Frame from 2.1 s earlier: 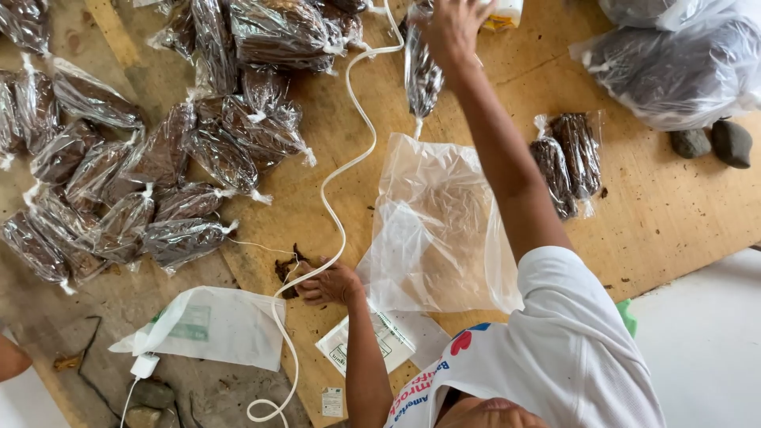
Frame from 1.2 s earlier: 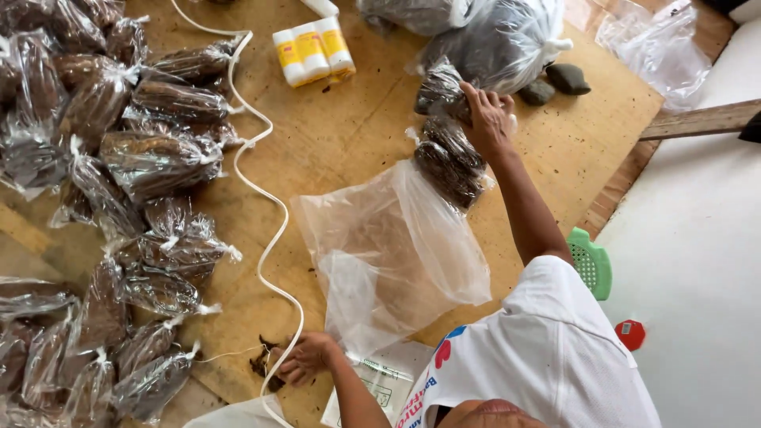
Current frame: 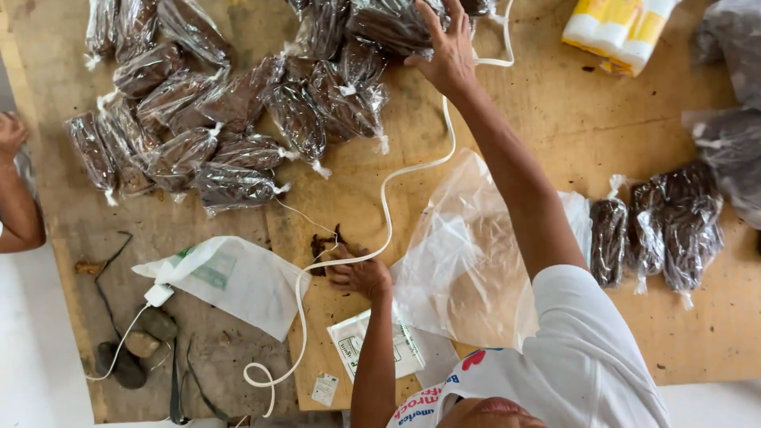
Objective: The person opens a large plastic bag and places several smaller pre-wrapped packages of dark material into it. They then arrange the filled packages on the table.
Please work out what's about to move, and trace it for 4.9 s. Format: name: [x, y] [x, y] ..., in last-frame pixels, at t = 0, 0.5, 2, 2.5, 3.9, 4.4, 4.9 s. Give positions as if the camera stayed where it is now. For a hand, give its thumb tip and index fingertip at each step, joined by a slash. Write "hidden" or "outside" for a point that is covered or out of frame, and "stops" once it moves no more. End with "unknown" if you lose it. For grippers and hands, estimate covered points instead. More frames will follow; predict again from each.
wrapped package of dark leaves: hidden hidden hidden hidden [462, 137] [422, 120] [429, 157]
wrapped package of dark leaves: [398, 24] [427, 32] [649, 209] stops
wrapped package of dark leaves: [345, 101] [345, 101] [345, 101] [407, 125] [698, 197] stops
left hand: [361, 245]/[332, 245] [362, 241]/[333, 241] [362, 236]/[342, 235] [363, 232]/[337, 232] [363, 233]/[341, 233] [365, 230]/[344, 229] [380, 228]/[342, 225]
right hand: [407, 57]/outside [448, 71]/[470, 37] [361, 116]/[352, 52] [437, 135]/[426, 121] [504, 167]/[507, 146] [433, 130]/[433, 121] [445, 175]/[445, 168]

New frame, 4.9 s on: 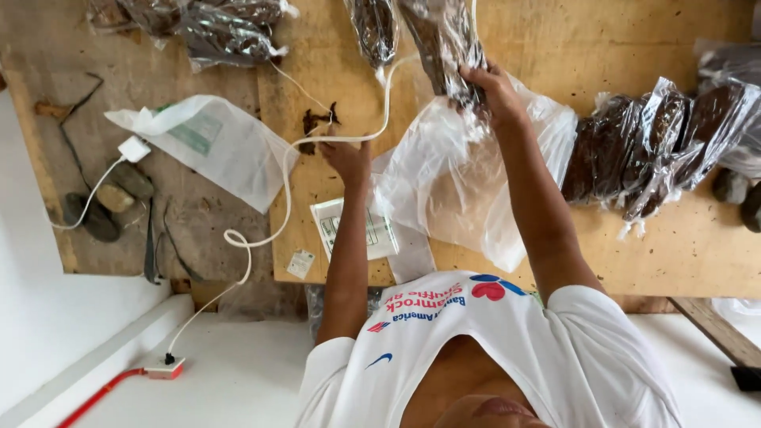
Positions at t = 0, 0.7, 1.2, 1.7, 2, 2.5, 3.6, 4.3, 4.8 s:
wrapped package of dark leaves: [446, 50] [449, 241] [443, 224] [454, 219] [441, 228] [448, 223] [467, 294] [477, 312] [471, 298]
left hand: [374, 133]/[334, 123] [426, 235]/[444, 207] [446, 219]/[427, 186] [394, 219]/[370, 162] [429, 179]/[422, 167] [436, 245]/[427, 181] [474, 284]/[479, 287] [488, 297]/[479, 311] [481, 276]/[479, 285]
right hand: [459, 74]/[459, 69] [440, 229]/[443, 219] [439, 257]/[446, 213] [453, 245]/[459, 219] [450, 247]/[455, 217] [447, 252]/[451, 224] [470, 264]/[472, 247] [505, 250]/[502, 250] [487, 257]/[487, 256]

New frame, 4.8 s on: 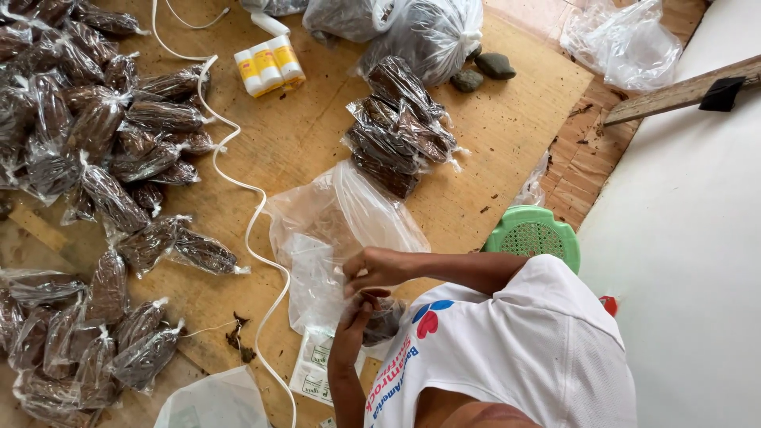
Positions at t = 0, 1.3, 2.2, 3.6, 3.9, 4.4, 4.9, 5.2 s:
wrapped package of dark leaves: [380, 321] [386, 335] [369, 315] [347, 284] [366, 304] [359, 300] [373, 308] [375, 307]
left hand: [368, 302]/[381, 306] [396, 308]/[401, 316] [375, 306]/[370, 303] [336, 281]/[332, 281] [341, 294]/[341, 297] [341, 303]/[340, 304] [350, 303]/[346, 299] [338, 298]/[336, 292]
right hand: [349, 291]/[354, 289] [368, 311]/[350, 317] [374, 290]/[384, 290] [337, 277]/[332, 278] [334, 286]/[329, 289] [343, 301]/[331, 295] [355, 302]/[353, 297] [347, 297]/[345, 291]

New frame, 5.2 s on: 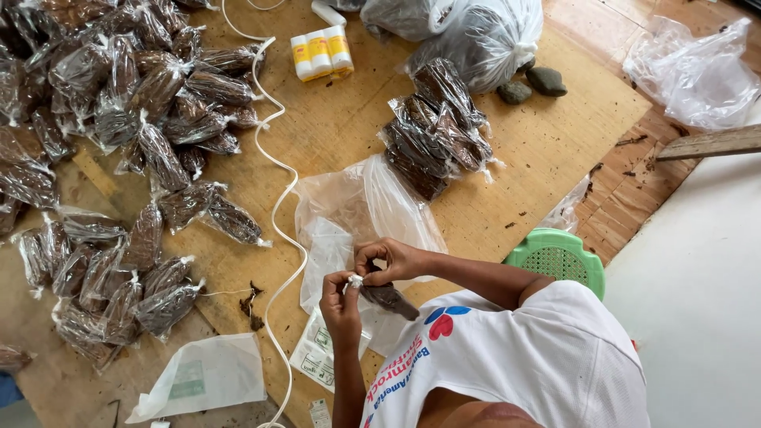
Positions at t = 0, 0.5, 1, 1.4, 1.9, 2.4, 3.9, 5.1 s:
wrapped package of dark leaves: [388, 298] [380, 314] [381, 312] [382, 311] [390, 277] [400, 283] [370, 253] [369, 227]
left hand: [354, 283]/[353, 278] [355, 270]/[352, 275] [356, 266]/[361, 265] [362, 259]/[362, 259] [344, 258]/[331, 253] [351, 263]/[349, 257] [369, 249]/[349, 236] [329, 252]/[325, 252]
right hand: [362, 284]/[361, 277] [359, 270]/[354, 267] [359, 250]/[356, 255] [357, 251]/[356, 252] [357, 284]/[344, 245] [358, 277]/[352, 257] [368, 216]/[356, 194] [391, 202]/[391, 201]

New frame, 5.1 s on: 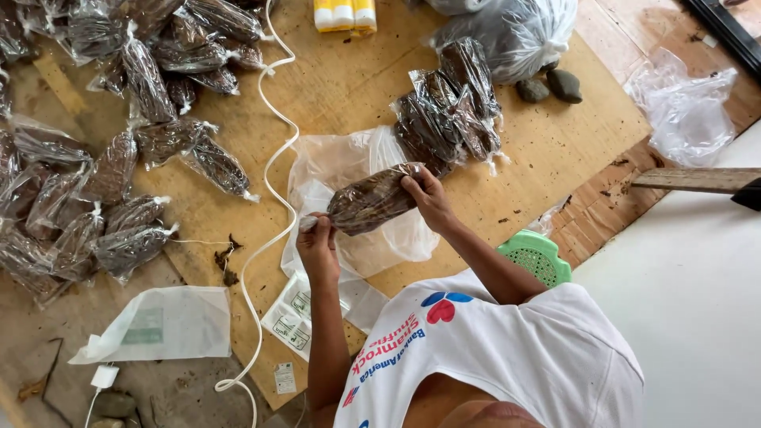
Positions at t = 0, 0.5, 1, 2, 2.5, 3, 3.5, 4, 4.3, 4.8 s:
large translucent plastic bag: [357, 190] [357, 190] [357, 190] [357, 190] [357, 190] [357, 190] [334, 210] [296, 267] [295, 274] [293, 290]
wrapped package of dark leaves: [372, 200] [389, 213] [350, 212] [361, 219] [367, 212] [498, 121] [393, 173] [377, 193] [376, 204] [376, 204]
wrapped package of dark leaves: [417, 147] [417, 147] [417, 147] [417, 147] [417, 147] [417, 147] [417, 147] [417, 147] [407, 148] [399, 173]
left hand: [326, 218]/[322, 217] [352, 231]/[337, 211] [350, 220]/[334, 211] [333, 223]/[325, 199] [327, 211]/[320, 196] [376, 258]/[346, 232] [345, 261]/[348, 248] [274, 326]/[274, 314] [290, 313]/[276, 301] [365, 266]/[342, 251]
right hand: [400, 177]/[399, 177] [402, 177]/[403, 189] [371, 241]/[370, 191] [378, 215]/[377, 197] [391, 211]/[385, 190] [499, 131]/[510, 117] [403, 187]/[406, 175] [390, 214]/[395, 199] [412, 186]/[410, 170] [403, 198]/[400, 158]

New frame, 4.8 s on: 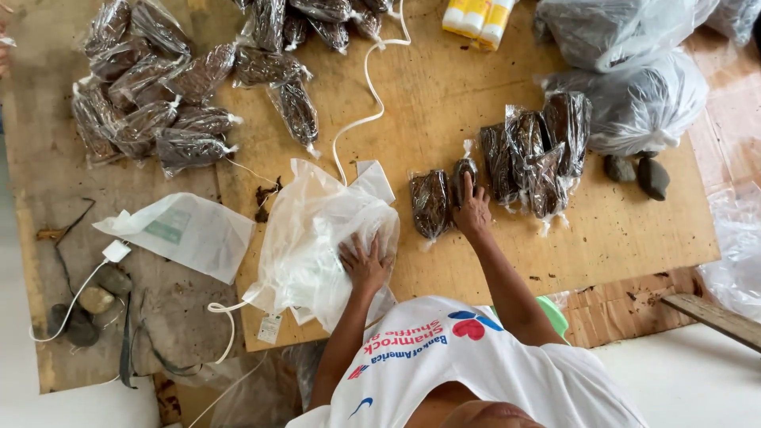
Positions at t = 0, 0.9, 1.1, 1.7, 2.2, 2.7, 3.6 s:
wrapped package of dark leaves: [429, 203] [429, 203] [429, 203] [414, 201] stops
wrapped package of dark leaves: [464, 184] [471, 201] [470, 193] [444, 190] [445, 197] stops
pair of wrapped dark packages: [511, 157] [511, 157] [511, 157] [511, 157] [509, 152] [500, 146] [449, 178]
left hand: [393, 255]/[377, 232] [403, 281]/[380, 233] stops
right hand: [455, 209]/[469, 171] [456, 212]/[480, 182] [473, 209]/[476, 188] [418, 228]/[421, 199] [483, 182]/[516, 156] [480, 166]/[524, 137] [533, 203]/[568, 182]

